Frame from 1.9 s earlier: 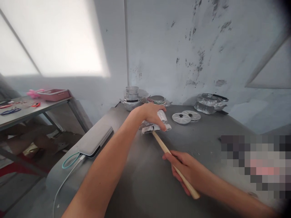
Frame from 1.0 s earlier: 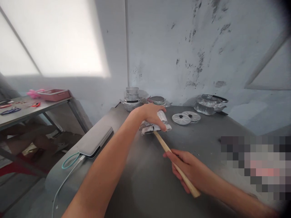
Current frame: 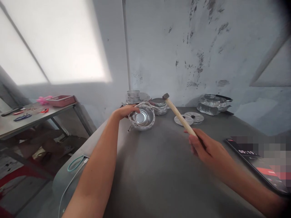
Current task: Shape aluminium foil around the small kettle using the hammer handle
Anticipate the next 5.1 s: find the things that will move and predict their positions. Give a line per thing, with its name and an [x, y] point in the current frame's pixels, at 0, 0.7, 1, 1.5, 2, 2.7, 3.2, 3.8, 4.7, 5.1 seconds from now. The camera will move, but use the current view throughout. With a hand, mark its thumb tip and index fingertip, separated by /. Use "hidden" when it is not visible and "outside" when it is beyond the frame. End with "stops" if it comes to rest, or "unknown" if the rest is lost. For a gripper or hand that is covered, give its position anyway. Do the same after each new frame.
small foil-wrapped metal kettle: [142, 117] [157, 129] [165, 134] [145, 121] [144, 122] [143, 126] [155, 127] [162, 128] stops
hammer with wooden handle: [181, 119] [191, 127] [187, 131] [176, 140] [170, 146] [164, 152] [175, 153] [188, 153] [186, 156] [183, 156]
left hand: [140, 113]/[141, 112] [153, 119]/[150, 120] [164, 123]/[162, 126] [148, 123]/[151, 105] [146, 127]/[152, 108] [153, 127]/[152, 113] [169, 120]/[161, 111] [175, 123]/[167, 117] [182, 134]/[177, 117] [175, 136]/[177, 123]
right hand: [190, 137]/[186, 138] [182, 146]/[204, 156] [180, 150]/[203, 158] [180, 153]/[197, 163] [176, 157]/[180, 165] [159, 151]/[164, 162] unknown

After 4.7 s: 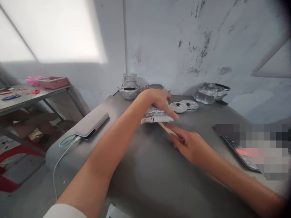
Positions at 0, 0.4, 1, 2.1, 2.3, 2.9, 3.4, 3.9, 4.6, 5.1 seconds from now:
hammer with wooden handle: [175, 136] [172, 136] [172, 137] [172, 138] [173, 137] [176, 137] [177, 137] [183, 132] [182, 135] [177, 134]
left hand: [174, 116]/[172, 102] [167, 118]/[172, 107] [168, 117]/[171, 106] [168, 116]/[170, 105] [169, 117]/[170, 106] [169, 117]/[170, 105] [169, 117]/[170, 105] [169, 117]/[171, 105] [167, 114]/[169, 104] [163, 113]/[165, 102]
right hand: [172, 135]/[164, 125] [171, 137]/[163, 126] [171, 137]/[163, 126] [172, 137]/[163, 125] [172, 137]/[163, 125] [173, 135]/[165, 125] [177, 142]/[175, 146] [183, 136]/[181, 131] [184, 139]/[177, 126] [180, 141]/[176, 129]

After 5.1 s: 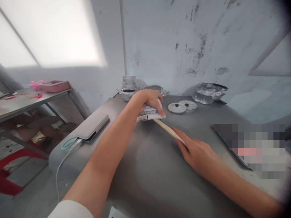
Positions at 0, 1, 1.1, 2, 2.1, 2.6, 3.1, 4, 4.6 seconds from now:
hammer with wooden handle: [175, 134] [169, 133] stops
right hand: [178, 141]/[174, 130] [174, 140]/[168, 128] stops

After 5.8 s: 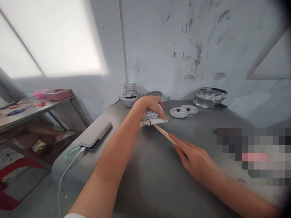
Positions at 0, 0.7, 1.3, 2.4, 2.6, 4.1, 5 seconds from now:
right hand: [176, 148]/[170, 135] [175, 147]/[171, 145] [166, 143]/[172, 154] [165, 145]/[161, 141] [165, 143]/[160, 134] [167, 144]/[160, 139] [166, 142]/[160, 140]

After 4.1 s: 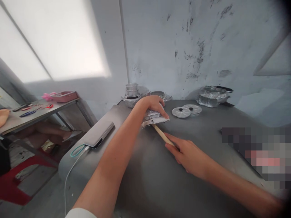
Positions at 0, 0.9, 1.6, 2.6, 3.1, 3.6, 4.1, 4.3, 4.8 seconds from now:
right hand: [167, 143]/[162, 139] [166, 142]/[161, 140] [169, 141]/[163, 138] [169, 144]/[165, 147] [169, 146]/[163, 145] [168, 144]/[165, 147] [168, 144]/[164, 146] [167, 146]/[164, 149] [167, 144]/[165, 149]

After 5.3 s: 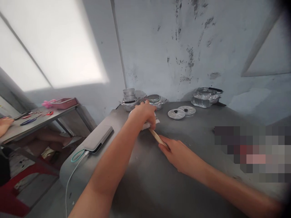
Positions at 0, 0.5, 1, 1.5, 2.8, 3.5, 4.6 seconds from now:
left hand: [154, 132]/[156, 109] [158, 127]/[157, 105] [157, 124]/[155, 105] [156, 122]/[154, 105] [159, 125]/[155, 104] stops
right hand: [161, 144]/[158, 147] [161, 146]/[154, 135] [161, 146]/[155, 136] [161, 147]/[155, 136] [161, 145]/[155, 136] [162, 144]/[155, 133] [161, 143]/[154, 134]

